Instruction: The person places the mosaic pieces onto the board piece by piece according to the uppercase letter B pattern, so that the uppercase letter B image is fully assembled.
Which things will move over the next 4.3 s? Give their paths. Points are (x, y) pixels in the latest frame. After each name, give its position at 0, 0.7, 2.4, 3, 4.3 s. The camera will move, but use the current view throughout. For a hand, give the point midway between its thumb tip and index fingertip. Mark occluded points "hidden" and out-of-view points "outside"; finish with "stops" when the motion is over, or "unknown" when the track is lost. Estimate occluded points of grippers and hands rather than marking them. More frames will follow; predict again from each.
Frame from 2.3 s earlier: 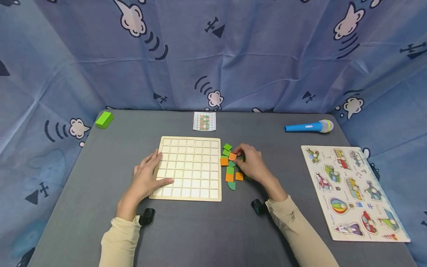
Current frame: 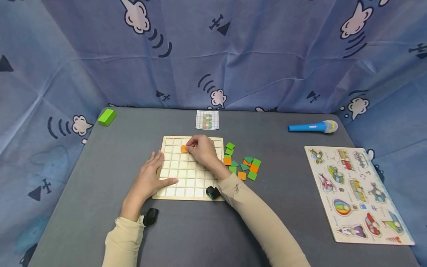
light green square tile: (230, 146) hidden (232, 148) (205, 150) (192, 150)
right hand: (194, 147) (210, 149) (237, 149) (214, 149) (203, 148)

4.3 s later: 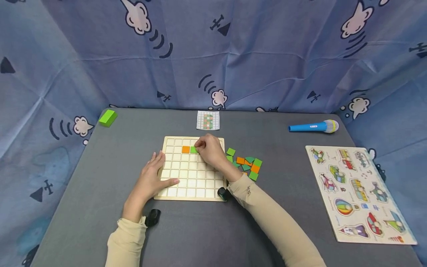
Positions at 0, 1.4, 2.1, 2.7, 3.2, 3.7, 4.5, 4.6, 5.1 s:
dark green quarter-circle tile: (250, 159) (250, 159) (248, 158) (225, 150) (204, 151) stops
right hand: (204, 148) (252, 157) (253, 158) (232, 150) (213, 151) (208, 149) (210, 152) (212, 154) (230, 159)

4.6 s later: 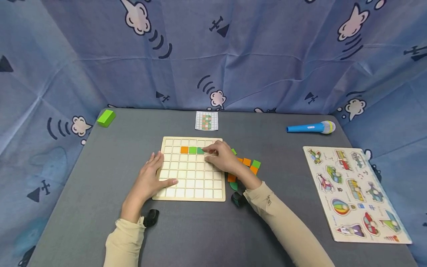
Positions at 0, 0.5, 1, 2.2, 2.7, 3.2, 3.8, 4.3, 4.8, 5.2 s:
light green square tile: (227, 159) (227, 159) (227, 159) (227, 159) (226, 156) (200, 157) (185, 156) stops
right hand: (211, 154) (229, 159) (241, 160) (236, 160) (233, 155) (208, 154) (193, 155) (192, 156) (202, 159) (229, 159)

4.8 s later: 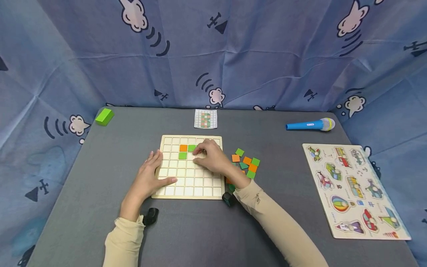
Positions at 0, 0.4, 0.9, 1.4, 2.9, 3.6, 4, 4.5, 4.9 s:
orange square tile: (236, 158) (236, 158) (236, 158) (234, 160) (203, 156) stops
light green square tile: (240, 152) (240, 152) (240, 152) (240, 152) (240, 152) (240, 152) (240, 152) (240, 152) (246, 161)
right hand: (201, 158) (228, 157) (244, 161) (243, 161) (214, 154) (210, 157) (231, 160) (248, 162) (249, 163)

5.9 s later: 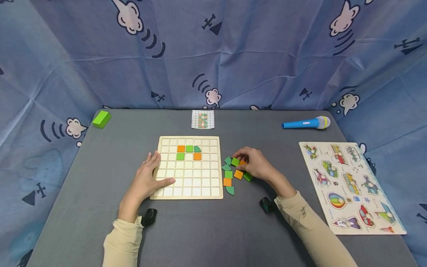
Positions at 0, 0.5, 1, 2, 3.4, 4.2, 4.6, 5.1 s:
orange square tile: (243, 164) (241, 163) (239, 163) (185, 161) (180, 164) stops
light green square tile: (236, 162) (231, 160) (232, 162) (232, 162) (232, 162) (231, 157) (215, 158) (195, 163)
right hand: (242, 163) (240, 162) (240, 158) (194, 161) (230, 160) (235, 159) (220, 158) (202, 161)

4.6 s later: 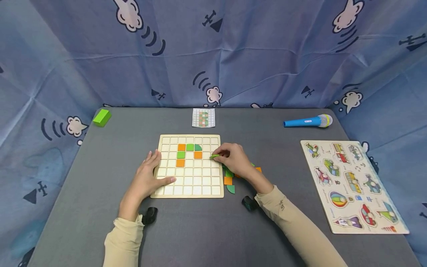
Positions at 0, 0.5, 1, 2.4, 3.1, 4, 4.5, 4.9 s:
light green square tile: (216, 156) (196, 162) (188, 163) stops
dark green quarter-circle tile: (228, 158) (228, 158) (228, 158) (229, 159) (224, 154) (197, 162) stops
right hand: (220, 157) (202, 160) (196, 161) (236, 160) (229, 154) (204, 161) (206, 158) (217, 157)

